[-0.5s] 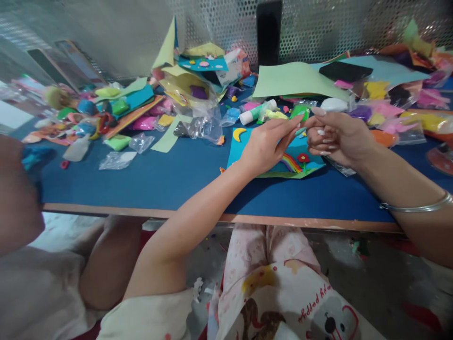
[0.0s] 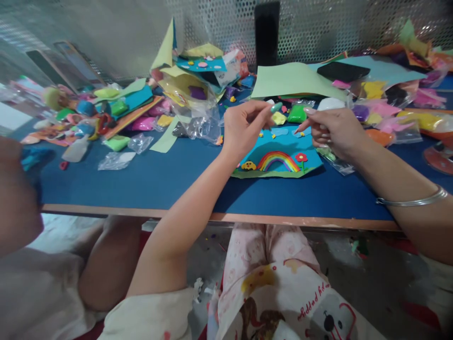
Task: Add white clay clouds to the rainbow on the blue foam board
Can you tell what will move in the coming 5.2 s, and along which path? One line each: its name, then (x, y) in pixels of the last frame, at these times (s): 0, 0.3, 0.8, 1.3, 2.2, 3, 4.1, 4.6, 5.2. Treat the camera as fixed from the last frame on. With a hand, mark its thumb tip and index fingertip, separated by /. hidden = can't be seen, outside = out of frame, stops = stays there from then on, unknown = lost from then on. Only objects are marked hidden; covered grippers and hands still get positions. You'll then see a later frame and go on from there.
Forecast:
white clay cloud: hidden hidden hidden hidden hidden hidden (297, 133) (299, 143) (301, 131)
left hand: (273, 107)/(273, 110) (264, 105)/(258, 105) (269, 108)/(265, 108) (281, 119)/(277, 117) (290, 129)/(293, 127) (310, 142)/(295, 146) (302, 118)/(283, 145) (312, 131)/(286, 148) (301, 117)/(290, 141)
right hand: (300, 110)/(300, 130) (301, 111)/(301, 131) (299, 111)/(302, 130) (300, 111)/(304, 129) (297, 117)/(299, 133) (300, 104)/(306, 152) (292, 117)/(301, 141) (296, 139)/(306, 150) (295, 125)/(307, 138)

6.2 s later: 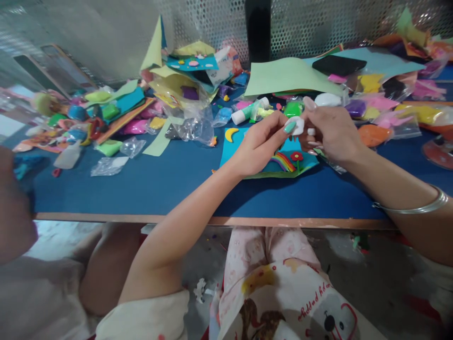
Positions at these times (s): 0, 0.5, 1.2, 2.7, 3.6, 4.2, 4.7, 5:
white clay cloud: (296, 126) (290, 127) (294, 129) (271, 143) (251, 169) stops
left hand: (301, 126)/(285, 139) (294, 117)/(282, 137) (295, 121)/(278, 137) (266, 141)/(260, 144) (243, 164)/(242, 166) (244, 164)/(244, 165) (241, 166)/(249, 163) (239, 172)/(252, 169)
right hand: (295, 101)/(304, 133) (290, 116)/(296, 135) (290, 108)/(303, 137) (282, 125)/(290, 151) (252, 173)/(261, 170) (256, 169)/(268, 169) (254, 153)/(270, 158) (269, 141)/(275, 146)

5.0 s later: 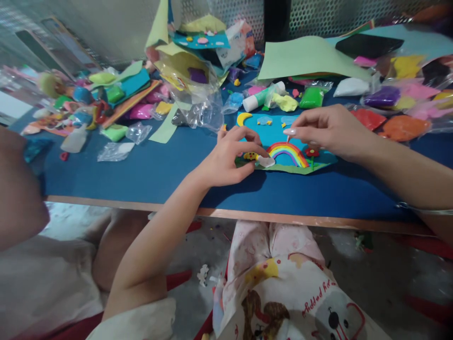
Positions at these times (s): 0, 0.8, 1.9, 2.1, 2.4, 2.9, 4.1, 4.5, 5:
white clay cloud: hidden hidden (304, 115) (304, 124) (309, 121) (312, 107) (307, 115) (310, 123) (310, 131)
left hand: (251, 164)/(265, 161) (310, 122)/(306, 122) (303, 112)/(310, 92) (304, 112)/(309, 101) (312, 110)/(299, 134) (306, 106)/(298, 128) (305, 98)/(286, 133) (323, 112)/(293, 134) (320, 111)/(286, 136)
right hand: (288, 131)/(294, 137) (305, 101)/(299, 106) (299, 111)/(306, 136) (305, 109)/(307, 139) (304, 108)/(312, 132) (314, 92)/(315, 116) (300, 118)/(312, 137) (309, 109)/(321, 138) (304, 120)/(325, 139)

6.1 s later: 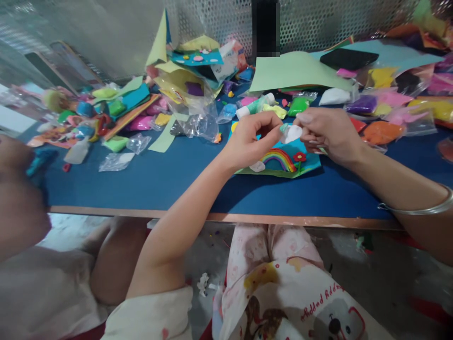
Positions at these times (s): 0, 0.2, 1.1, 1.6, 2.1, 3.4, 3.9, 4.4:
white clay cloud: (292, 133) (287, 132) (289, 157) (291, 168) (293, 170) stops
left hand: (296, 126)/(275, 141) (291, 121)/(271, 138) (277, 155)/(276, 160) (281, 167)/(279, 171) (282, 169)/(281, 172) (281, 166)/(291, 167) (277, 161)/(291, 162) (253, 135)/(258, 120)
right hand: (292, 115)/(306, 134) (284, 127)/(296, 137) (287, 162)/(297, 164) (294, 172)/(310, 176) (297, 172)/(314, 177) (300, 166)/(320, 168) (300, 166)/(306, 170) (301, 90)/(306, 81)

